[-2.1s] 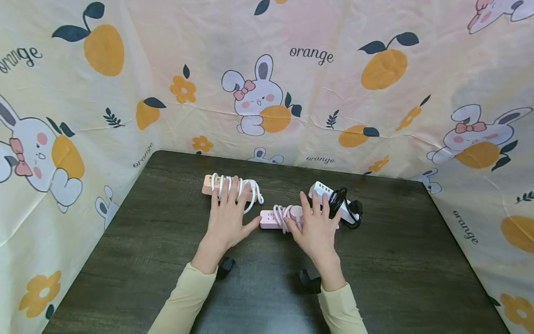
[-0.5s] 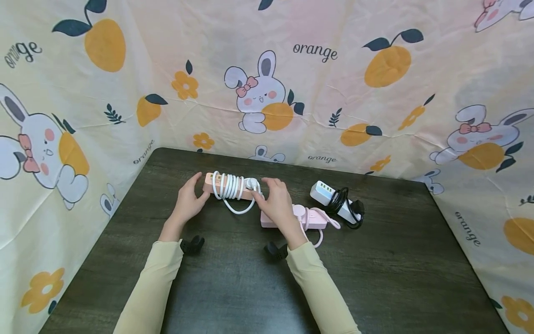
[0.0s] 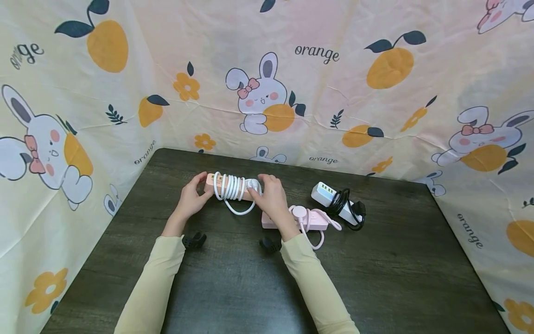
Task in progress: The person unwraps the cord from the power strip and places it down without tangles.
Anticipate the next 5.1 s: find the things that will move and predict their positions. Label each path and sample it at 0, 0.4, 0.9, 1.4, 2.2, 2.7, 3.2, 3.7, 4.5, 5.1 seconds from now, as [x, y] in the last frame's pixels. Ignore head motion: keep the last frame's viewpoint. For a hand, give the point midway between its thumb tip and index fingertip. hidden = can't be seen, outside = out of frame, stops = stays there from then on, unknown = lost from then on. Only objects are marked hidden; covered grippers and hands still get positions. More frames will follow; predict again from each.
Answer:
peach power strip with white cord: [233, 187] [233, 186] [235, 190] [233, 189] [242, 185] [263, 190] [278, 194] [287, 198] stops
left hand: [208, 181] [210, 181] [216, 185] [216, 187] [221, 185] [240, 189] [256, 192] [264, 194] stops
right hand: [252, 182] [251, 182] [251, 181] [254, 181] [270, 174] [286, 182] [300, 191] [306, 197] [307, 202] [307, 203]

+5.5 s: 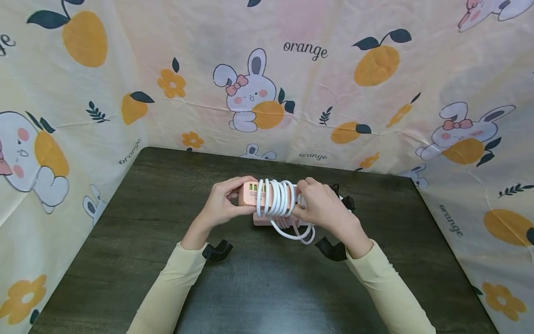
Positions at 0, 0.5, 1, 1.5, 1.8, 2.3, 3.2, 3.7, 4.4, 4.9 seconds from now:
peach power strip with white cord: [279, 197] [279, 196] [279, 199] [270, 192] [264, 185] [269, 198] [250, 171] [249, 187] [228, 166] [238, 165]
left hand: [255, 195] [256, 194] [256, 198] [247, 191] [239, 185] [245, 194] [224, 172] [223, 184] [204, 170] [212, 166]
right hand: [296, 202] [298, 200] [296, 207] [307, 207] [318, 200] [370, 141] [346, 195] [439, 124] [481, 197] [418, 258]

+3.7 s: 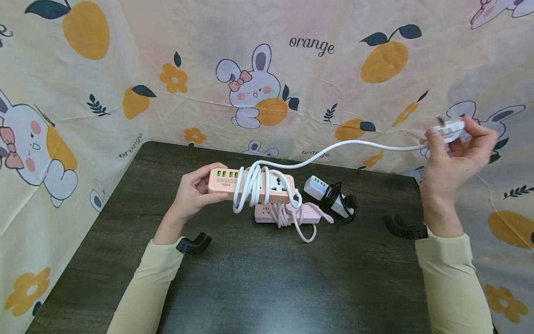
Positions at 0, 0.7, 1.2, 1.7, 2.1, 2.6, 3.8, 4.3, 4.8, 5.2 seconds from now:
peach power strip with white cord: [251, 185] [231, 163] [241, 162] [249, 162] [252, 163] [255, 166] [254, 166] [254, 165] [254, 166] [253, 173]
left hand: [226, 181] [207, 166] [215, 163] [221, 162] [225, 163] [226, 166] [226, 166] [226, 166] [225, 167] [225, 171]
right hand: [445, 125] [485, 200] [418, 256] [407, 269] [407, 269] [379, 237] [320, 212] [286, 207] [265, 207] [276, 193]

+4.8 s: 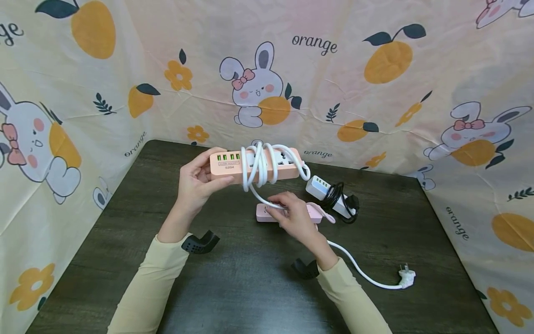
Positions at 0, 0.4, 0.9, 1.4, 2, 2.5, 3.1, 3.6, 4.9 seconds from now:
peach power strip with white cord: [255, 165] [255, 172] [254, 177] [249, 174] [245, 177] [241, 163] [235, 166] [230, 163] [235, 162]
left hand: [227, 165] [227, 170] [227, 175] [221, 172] [219, 175] [214, 164] [208, 165] [204, 162] [207, 161]
right hand: [266, 206] [277, 192] [319, 182] [313, 195] [388, 162] [361, 208] [411, 169] [455, 195] [402, 254]

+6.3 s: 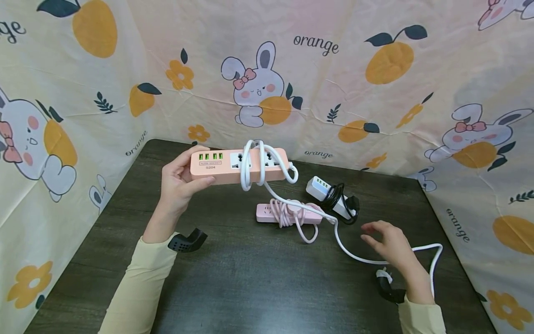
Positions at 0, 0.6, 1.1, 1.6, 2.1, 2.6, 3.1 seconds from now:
peach power strip with white cord: [239, 165] [238, 167] [239, 167] [238, 167] [231, 162] [231, 172] [224, 157]
left hand: [212, 163] [211, 164] [211, 164] [209, 163] [204, 161] [203, 168] [199, 158]
right hand: [363, 234] [327, 208] [285, 195] [271, 183] [292, 187] [333, 147] [344, 211]

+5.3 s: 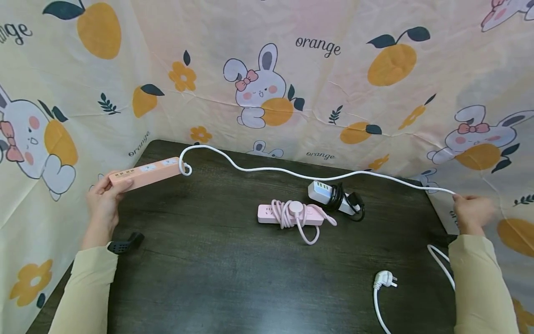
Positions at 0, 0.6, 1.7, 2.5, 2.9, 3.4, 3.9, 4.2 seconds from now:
peach power strip with white cord: [146, 173] [158, 183] [169, 194] [176, 187] stops
left hand: [128, 174] [139, 184] [145, 201] [174, 190] [188, 193] [207, 196] [233, 203] [249, 206]
right hand: [456, 203] [407, 206] [386, 208] [370, 197] [351, 199] [328, 199] [308, 201] [301, 202]

